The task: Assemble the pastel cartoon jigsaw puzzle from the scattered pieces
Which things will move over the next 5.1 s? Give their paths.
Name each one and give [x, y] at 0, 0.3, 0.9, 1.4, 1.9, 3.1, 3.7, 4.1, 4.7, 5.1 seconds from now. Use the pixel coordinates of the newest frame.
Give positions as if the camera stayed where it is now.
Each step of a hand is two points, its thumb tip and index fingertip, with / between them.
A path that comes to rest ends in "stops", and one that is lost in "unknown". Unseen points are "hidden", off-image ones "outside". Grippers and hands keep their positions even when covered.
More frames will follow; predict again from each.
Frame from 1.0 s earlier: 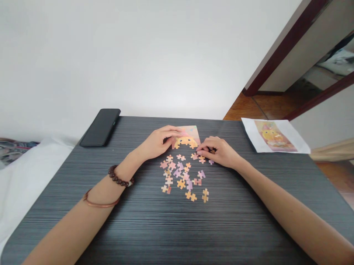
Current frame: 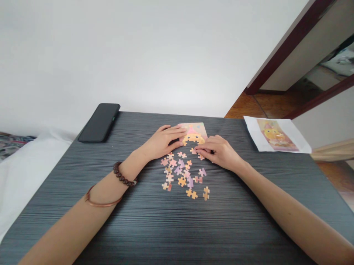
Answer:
peach-pink puzzle piece: [193, 151] [193, 151] [190, 150] [189, 151] [188, 150] [188, 149] [186, 147] [186, 147] [185, 147] [181, 145]
orange and pink puzzle piece: [201, 157] [200, 157] [197, 158] [196, 159] [195, 158] stops
right hand: [197, 151]/[194, 152] [196, 152]/[193, 152] [193, 153]/[194, 153] [191, 153]/[190, 150] [191, 152]/[191, 151] [191, 153]/[190, 153] [199, 143]/[197, 147] [214, 127]/[210, 133] [212, 132]/[208, 138] [209, 141]/[201, 142]

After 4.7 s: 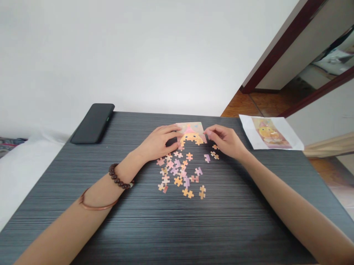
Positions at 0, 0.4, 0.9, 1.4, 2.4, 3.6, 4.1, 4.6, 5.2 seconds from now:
tan puzzle piece: [215, 155] [215, 155] [215, 155] [218, 157] [201, 164] stops
orange and pink puzzle piece: [189, 157] [189, 157] [189, 157] [189, 157] [189, 157] [188, 152] [187, 146] stops
left hand: [178, 143]/[183, 137] [176, 142]/[183, 136] [175, 140]/[180, 140] [174, 162]/[169, 157] [178, 154]/[178, 155] [187, 155]/[187, 153] [186, 148]/[185, 146] [180, 151]/[182, 152] [186, 168]/[187, 166]
right hand: [207, 132]/[204, 137] [205, 140]/[197, 142] [205, 140]/[198, 141] [208, 159]/[216, 150] [203, 142]/[207, 153] [205, 136]/[200, 137] [201, 141]/[195, 140] [202, 142]/[196, 144] [198, 161]/[199, 156]

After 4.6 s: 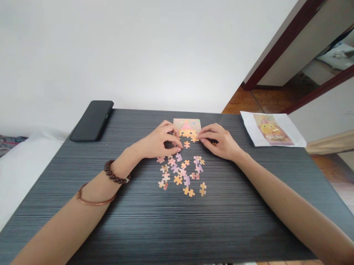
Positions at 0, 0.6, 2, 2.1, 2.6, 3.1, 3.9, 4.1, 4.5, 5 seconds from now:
tan puzzle piece: [202, 161] [202, 161] [202, 151] stops
orange and pink puzzle piece: [186, 144] [186, 144] [186, 144] [186, 144] [186, 144] [187, 146] [195, 153] stops
left hand: [180, 148]/[182, 149] [186, 165]/[187, 163] [174, 151]/[176, 151] [182, 167]/[179, 162] [181, 168]/[177, 164] [168, 152]/[173, 150] [169, 159]/[168, 157] [169, 161]/[169, 159] [167, 173]/[171, 169] [177, 188]/[178, 182]
right hand: [203, 139]/[197, 142] [199, 158]/[200, 154] [203, 143]/[205, 147] [202, 143]/[205, 146] [202, 144]/[204, 147] [198, 152]/[189, 149] [199, 150]/[194, 150] [199, 149]/[194, 148] [198, 147]/[194, 146] [199, 147]/[195, 145]

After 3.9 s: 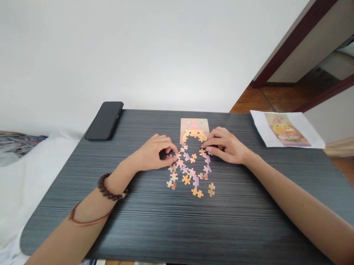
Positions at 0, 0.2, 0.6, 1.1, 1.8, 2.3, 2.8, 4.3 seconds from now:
orange puzzle piece: [186, 180] [186, 180] [186, 180] [185, 180] [186, 175] [191, 159] [199, 135] [195, 143]
left hand: [177, 158]/[176, 156] [177, 160]/[177, 158] [175, 172]/[179, 168] [185, 187]/[186, 181] [187, 174]/[186, 175] [190, 161]/[187, 157] [195, 137]/[194, 135] [185, 138]/[186, 140]
right hand: [207, 149]/[202, 150] [207, 149]/[202, 148] [206, 147]/[202, 146] [207, 146]/[202, 145] [207, 142]/[203, 143] [207, 143]/[203, 143] [207, 142]/[202, 142] [213, 139]/[208, 141]

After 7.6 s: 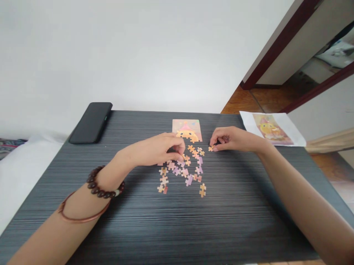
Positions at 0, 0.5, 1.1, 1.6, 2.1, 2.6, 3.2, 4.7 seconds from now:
joined pair of orange puzzle pieces: [184, 157] [187, 146] hidden hidden hidden hidden hidden hidden
peach puzzle piece: [211, 148] [201, 140] [194, 142] [194, 143] [196, 142] [198, 145] hidden hidden
left hand: [185, 158]/[179, 160] [186, 148]/[187, 150] [184, 144]/[191, 139] [184, 145]/[191, 140] [187, 148]/[192, 139] [184, 144]/[191, 138] [184, 148]/[188, 149] [185, 145]/[186, 143]
right hand: [212, 150]/[211, 147] [203, 140]/[202, 143] [197, 147]/[194, 147] [197, 147]/[195, 148] [198, 144]/[198, 143] [202, 145]/[201, 144] [199, 148]/[196, 149] [200, 146]/[193, 147]

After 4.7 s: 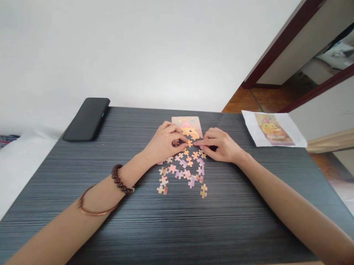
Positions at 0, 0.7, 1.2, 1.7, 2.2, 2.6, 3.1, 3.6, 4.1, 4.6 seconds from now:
left hand: [186, 144]/[187, 143] [186, 143]/[187, 142] [185, 142]/[185, 143] [182, 138]/[189, 136] [185, 140]/[192, 135] [185, 140]/[190, 135] [184, 139]/[190, 136] [180, 138]/[190, 136] [181, 138]/[190, 136] [183, 139]/[191, 136]
right hand: [201, 146]/[195, 147] [206, 140]/[203, 143] [206, 141]/[204, 145] [201, 138]/[198, 137] [200, 139]/[197, 140] [196, 141]/[198, 140] [201, 141]/[198, 140] [197, 141]/[198, 142] [196, 142]/[197, 142] [196, 139]/[197, 142]

